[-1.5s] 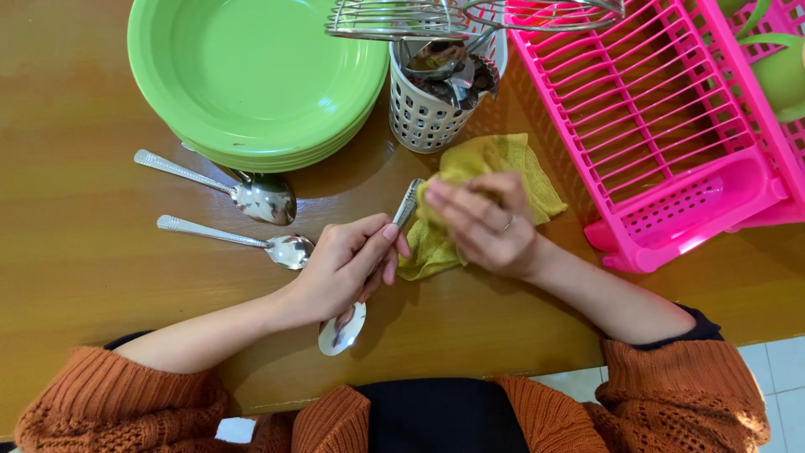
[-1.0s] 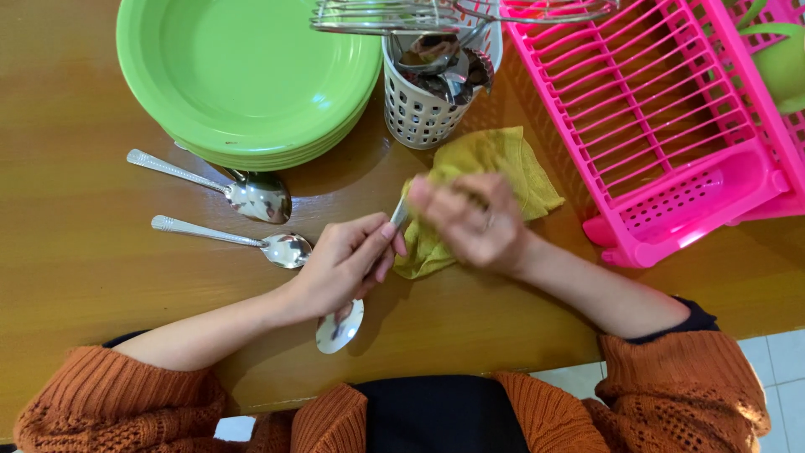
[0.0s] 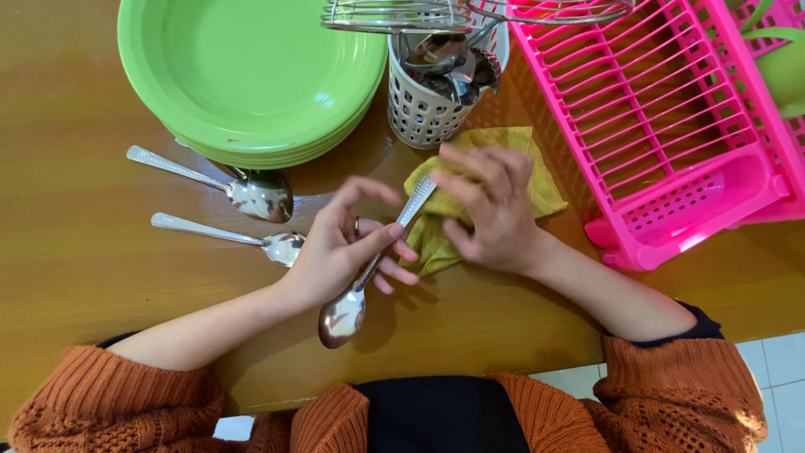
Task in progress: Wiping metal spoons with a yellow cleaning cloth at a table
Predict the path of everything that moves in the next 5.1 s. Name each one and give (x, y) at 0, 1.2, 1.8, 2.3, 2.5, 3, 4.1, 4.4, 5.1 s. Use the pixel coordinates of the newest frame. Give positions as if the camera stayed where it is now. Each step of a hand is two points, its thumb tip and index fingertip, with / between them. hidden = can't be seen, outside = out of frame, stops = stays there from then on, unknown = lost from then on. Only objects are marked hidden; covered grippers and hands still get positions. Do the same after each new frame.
yellow cleaning cloth: (484, 195) (474, 205) (474, 205) (474, 205) (474, 205) (487, 177) (484, 184) stops
metal spoon: (377, 260) (554, 196) (511, 116) (474, 88) stops
metal spoon: (214, 184) (214, 184) (214, 184) (214, 184) (214, 184) (214, 184) (214, 188) (211, 187) (243, 195)
left hand: (399, 229)/(398, 199) (391, 217)/(405, 178) (398, 218)/(412, 182) (399, 218)/(413, 182) (396, 216)/(412, 184) (395, 220)/(405, 212) (265, 201)/(267, 193) (268, 198)/(273, 198) (303, 193)/(294, 194)
right hand: (449, 205)/(428, 181) (562, 250)/(581, 184) (526, 92)/(543, 78) (497, 60)/(500, 64) (501, 82)/(504, 60) (430, 249)/(408, 208) (421, 241)/(399, 211) stops

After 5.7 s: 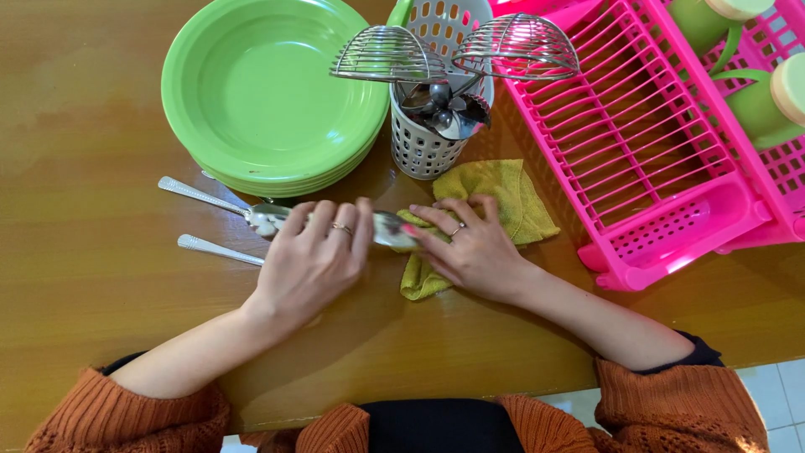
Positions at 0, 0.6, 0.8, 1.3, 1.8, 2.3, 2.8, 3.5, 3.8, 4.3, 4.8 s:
yellow cleaning cloth: (481, 201) (474, 211) (481, 201) (484, 193) (480, 189) (480, 190) (483, 191) (480, 185) (490, 178) (482, 179) (480, 190)
metal spoon: (358, 228) (392, 260) (391, 269) (394, 260) (392, 258) (394, 255) (398, 254) (399, 251) (402, 246) (401, 235) (402, 231)
left hand: (362, 223)/(359, 210) (396, 238)/(406, 250) (405, 244)/(415, 256) (399, 245)/(413, 247) (395, 243)/(411, 242) (397, 246)/(413, 245) (400, 249)/(415, 247) (401, 249)/(417, 248) (401, 247)/(417, 246) (410, 245)/(411, 252) (413, 249)/(411, 259)
right hand: (422, 253)/(412, 230) (454, 221)/(448, 198) (450, 221)/(436, 206) (440, 220)/(421, 203) (439, 218)/(417, 199) (438, 226)/(416, 212) (437, 229)/(413, 214) (437, 231)/(413, 217) (442, 226)/(417, 210) (439, 235)/(418, 217) (443, 248)/(423, 229)

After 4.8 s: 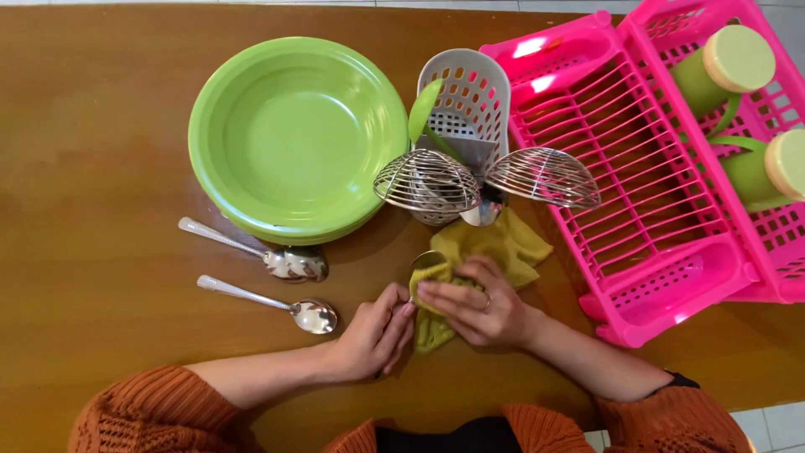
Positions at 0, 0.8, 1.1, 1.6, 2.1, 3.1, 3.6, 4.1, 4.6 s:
yellow cleaning cloth: (478, 255) (487, 243) (493, 238) (484, 234) (475, 238) (468, 234) (477, 227) (474, 226) (467, 221)
metal spoon: (406, 311) (403, 304) (399, 303) (399, 298) (392, 298) (390, 290) stops
left hand: (413, 311)/(411, 320) (405, 302)/(419, 303) (402, 298)/(415, 298) (399, 296)/(413, 294) (393, 291)/(404, 291) (395, 285)/(401, 288) (397, 282)/(410, 283) (399, 282)/(409, 283) (391, 283)/(404, 280)
right hand: (442, 308)/(423, 291) (445, 285)/(422, 271) (450, 261)/(426, 240) (450, 283)/(432, 254) (430, 281)/(412, 258) (425, 285)/(402, 267) (430, 281)/(412, 262) (435, 278)/(414, 256) (426, 270)/(409, 250)

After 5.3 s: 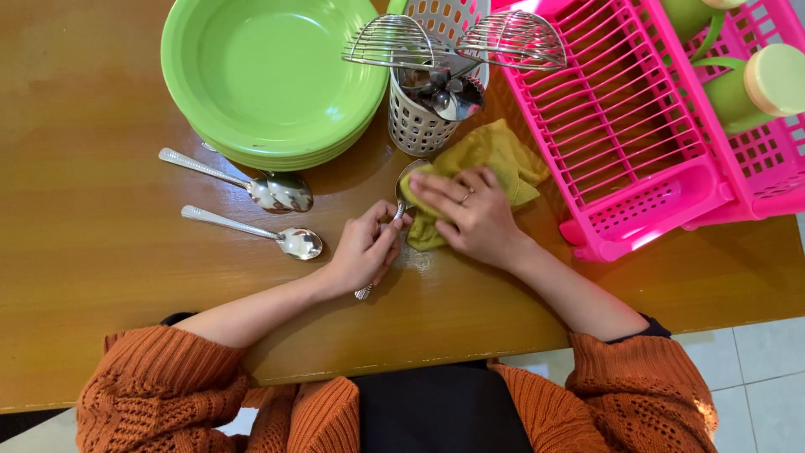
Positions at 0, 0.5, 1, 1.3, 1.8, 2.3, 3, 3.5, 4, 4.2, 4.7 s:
yellow cleaning cloth: (478, 166) (477, 161) (478, 180) (479, 176) (480, 185) (477, 197) (474, 194) (478, 196) (469, 189) (472, 190) (479, 186)
metal spoon: (394, 226) (400, 232) (401, 240) (399, 243) (397, 243) (394, 244) (393, 245) (392, 242) (398, 245) (391, 239) (390, 240)
left hand: (396, 224)/(408, 223) (399, 233)/(412, 231) (401, 242)/(415, 244) (400, 243)/(415, 245) (400, 243)/(412, 244) (397, 242)/(408, 244) stops
right hand: (436, 216)/(412, 189) (443, 209)/(424, 188) (455, 232)/(437, 203) (468, 197)/(445, 182) (447, 230)/(426, 207) (436, 238)/(411, 219) (432, 241)/(409, 222) (430, 242)/(404, 219) (445, 238)/(445, 207) (427, 237)/(410, 208) (429, 237)/(410, 211)

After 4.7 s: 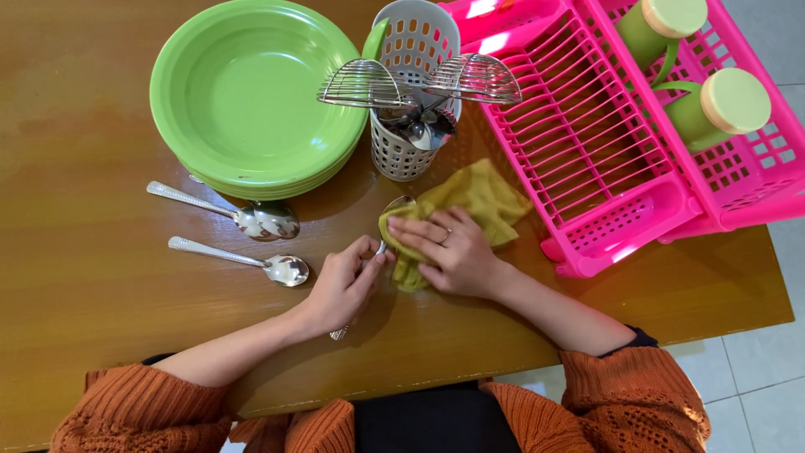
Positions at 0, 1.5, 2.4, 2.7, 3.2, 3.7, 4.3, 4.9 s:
metal spoon: (376, 260) (376, 261) (377, 260) (376, 261) (373, 240) (380, 249) stops
left hand: (380, 258)/(389, 262) (381, 256)/(388, 257) (381, 258)/(393, 259) (379, 257)/(390, 258) (371, 243)/(385, 250) (385, 255)/(386, 256) stops
right hand: (413, 256)/(393, 232) (423, 239)/(401, 216) (427, 235)/(400, 214) (429, 229)/(407, 206) (449, 228)/(437, 200) (424, 250)/(393, 237) (419, 245)/(390, 227) (425, 237)/(390, 218)

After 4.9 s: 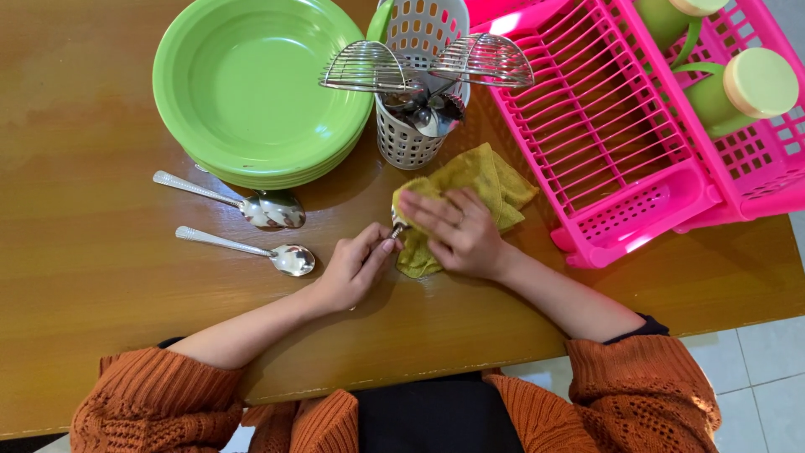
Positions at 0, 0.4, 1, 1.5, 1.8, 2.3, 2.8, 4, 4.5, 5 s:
yellow cleaning cloth: (465, 189) (464, 193) (469, 190) (468, 190) (467, 191) (464, 194) (473, 187) (471, 192) (462, 207) (450, 203)
metal spoon: (391, 238) (388, 238) (391, 239) (393, 244) (392, 244) (387, 238) (404, 254) (407, 218) (399, 219) (396, 217)
left hand: (390, 243)/(400, 251) (387, 238)/(397, 243) (390, 242)/(396, 249) (390, 245)/(396, 252) (389, 247)/(395, 253) (388, 242)/(396, 250) (400, 259)/(404, 271) (395, 257)/(395, 252) (388, 250)/(400, 270) (404, 267)/(390, 269)
right hand: (433, 227)/(398, 207) (423, 243)/(405, 214) (427, 227)/(406, 201) (432, 226)/(405, 199) (438, 217)/(412, 187) (420, 232)/(397, 205) (451, 221)/(433, 194) (435, 229)/(413, 217) (458, 234)/(464, 199) (424, 265)/(405, 234)

